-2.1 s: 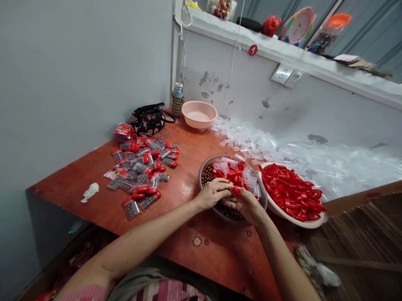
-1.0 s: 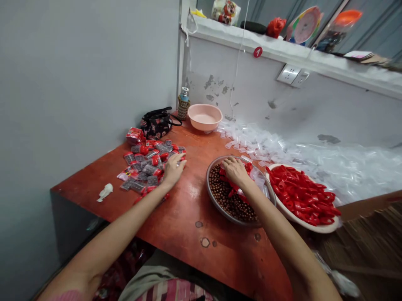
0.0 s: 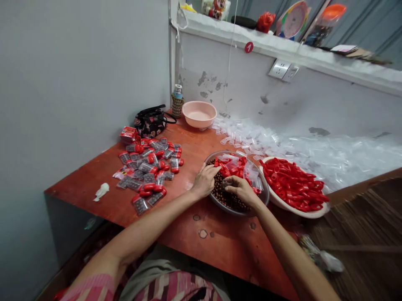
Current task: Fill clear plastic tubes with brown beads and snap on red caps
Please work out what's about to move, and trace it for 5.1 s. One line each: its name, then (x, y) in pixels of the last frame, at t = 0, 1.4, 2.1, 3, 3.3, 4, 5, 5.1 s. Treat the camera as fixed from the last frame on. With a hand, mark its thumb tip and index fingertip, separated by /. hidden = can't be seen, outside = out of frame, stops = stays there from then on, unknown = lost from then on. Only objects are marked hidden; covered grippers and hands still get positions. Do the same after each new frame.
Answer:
clear plastic tube: (226, 185) (228, 176) (229, 179) (228, 174) (226, 172) (230, 175) stops
left hand: (212, 177)/(222, 167) (231, 183)/(235, 176) (231, 186)/(236, 180) (230, 177)/(232, 171) (228, 173)/(229, 169) (232, 177)/(233, 176) stops
right hand: (227, 188)/(225, 181) (233, 199)/(229, 199) (236, 177)/(234, 174) (236, 183)/(232, 179) (232, 179)/(232, 179) (242, 172)/(248, 170) (236, 180)/(236, 174) (236, 180)/(235, 173)

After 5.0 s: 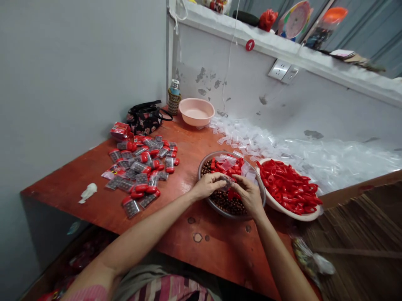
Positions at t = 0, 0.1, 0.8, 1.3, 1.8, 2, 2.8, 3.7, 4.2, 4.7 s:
clear plastic tube: (227, 181) (227, 180) (230, 184) (226, 189) (226, 190) (225, 188) (224, 189) (226, 186) (221, 181) (164, 154)
red plastic cap: hidden hidden (241, 179) (231, 189) (231, 189) (230, 188) (229, 190) (233, 187) (226, 178) hidden
left hand: (228, 183)/(232, 181) (227, 182)/(231, 180) (229, 185)/(234, 182) (228, 191)/(232, 188) (227, 192)/(232, 188) (226, 191)/(231, 186) (224, 192)/(231, 188) (228, 188)/(235, 184) (223, 181)/(228, 175) (168, 156)/(166, 148)
right hand: (233, 183)/(233, 176) (233, 183)/(232, 176) (241, 183)/(240, 173) (235, 194)/(229, 185) (235, 195)/(230, 187) (235, 194)/(229, 186) (233, 197)/(227, 188) (237, 184)/(229, 180) (229, 177)/(219, 178) (228, 163)/(231, 162)

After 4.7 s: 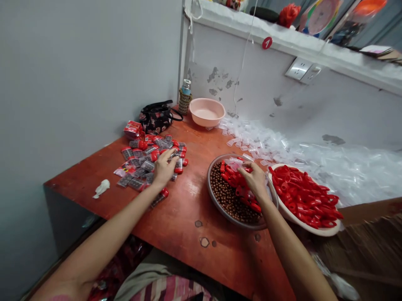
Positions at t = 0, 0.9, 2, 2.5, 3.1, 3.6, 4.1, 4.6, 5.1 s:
clear plastic tube: (244, 168) (229, 195) (235, 192) (234, 190) (240, 194) (242, 199) (235, 199) (241, 207) (240, 201)
red plastic cap: hidden hidden hidden hidden hidden (261, 185) (240, 194) (248, 208) hidden
left hand: (177, 156)/(176, 149) (209, 195)/(208, 176) (232, 194)/(237, 190) (235, 193)/(237, 186) (242, 195)/(242, 190) (239, 195)/(244, 190) (237, 201)/(245, 200) (241, 212)/(243, 214) (237, 195)/(241, 190)
right hand: (239, 167)/(242, 166) (233, 196)/(232, 191) (247, 203)/(245, 199) (249, 210)/(246, 208) (243, 202)/(242, 194) (258, 195)/(254, 186) (246, 205)/(240, 194) (251, 210)/(235, 191) (232, 206)/(248, 182)

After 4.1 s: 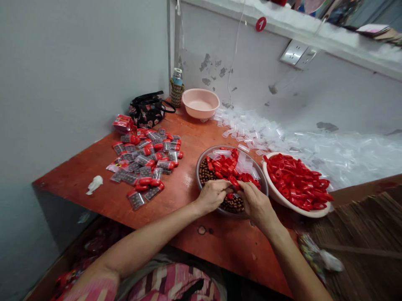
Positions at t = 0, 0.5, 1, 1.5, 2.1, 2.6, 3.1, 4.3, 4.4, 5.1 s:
clear plastic tube: (229, 188) (235, 195) (234, 189) (229, 179) (166, 148) hidden hidden hidden hidden hidden
red plastic cap: (234, 182) (242, 195) hidden hidden (175, 145) hidden hidden hidden hidden hidden
clear plastic tube: hidden hidden hidden hidden hidden (225, 196) (221, 187) (227, 179) (228, 178) (229, 177)
left hand: (231, 190)/(239, 188) (235, 200)/(237, 202) (231, 183)/(236, 179) (231, 179)/(233, 174) (165, 150)/(165, 143) (202, 172)/(214, 162) (201, 173)/(213, 163) (228, 187)/(233, 181) (229, 186)/(232, 178) (230, 180)/(234, 174)
right hand: (240, 192)/(234, 183) (245, 197)/(228, 180) (227, 194)/(241, 170) (225, 188)/(238, 164) (235, 188)/(241, 187) (230, 195)/(226, 190) (220, 185)/(219, 180) (236, 175)/(233, 167) (243, 175)/(239, 167) (244, 188)/(238, 186)

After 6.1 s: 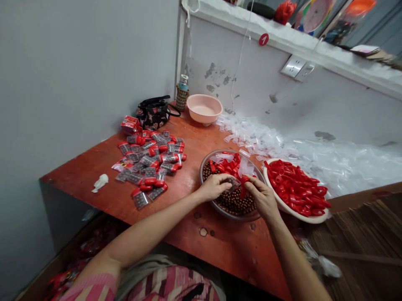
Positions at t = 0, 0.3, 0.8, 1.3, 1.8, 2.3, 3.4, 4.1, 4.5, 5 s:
clear plastic tube: (233, 183) (234, 185) (237, 184) (234, 185) (231, 188) (230, 181) (195, 159) (163, 151) stops
red plastic cap: (245, 181) (241, 182) (247, 183) (240, 181) (236, 186) (236, 178) (204, 155) hidden hidden hidden
left hand: (232, 186)/(238, 181) (233, 186)/(240, 182) (233, 185)/(239, 180) (233, 187)/(240, 182) (232, 190)/(238, 187) (232, 183)/(236, 177) (200, 160)/(202, 153) (219, 171)/(225, 165) (214, 167)/(219, 163) (214, 168)/(219, 164)
right hand: (246, 184)/(243, 176) (243, 188)/(241, 179) (251, 186)/(247, 175) (245, 188)/(239, 177) (239, 193)/(232, 183) (253, 184)/(248, 179) (245, 181)/(243, 177) (232, 185)/(234, 184) (229, 177)/(228, 175) (230, 156)/(225, 153)

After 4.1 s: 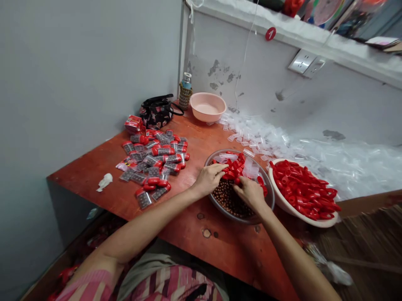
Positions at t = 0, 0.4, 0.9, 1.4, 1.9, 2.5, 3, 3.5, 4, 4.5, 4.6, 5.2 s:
clear plastic tube: hidden hidden hidden (234, 176) (230, 182) (237, 183) (235, 185) (231, 184) (232, 182) (233, 183) (234, 184) (233, 187)
left hand: (223, 171)/(229, 165) (217, 168)/(223, 163) (217, 168)/(222, 164) (230, 170)/(231, 168) (225, 167)/(228, 160) (234, 185)/(238, 177) (233, 187)/(239, 185) (232, 175)/(235, 172) (236, 179)/(237, 177) (239, 180)/(238, 178) (238, 181)/(239, 179) (235, 188)/(242, 187)
right hand: (236, 185)/(238, 185) (233, 177)/(232, 175) (234, 156)/(229, 153) (243, 179)/(238, 175) (231, 199)/(227, 199) (236, 189)/(237, 184) (241, 190)/(235, 182) (249, 198)/(246, 195) (244, 194)/(243, 187) (241, 187)/(239, 180) (242, 188)/(241, 181) (245, 191)/(239, 182)

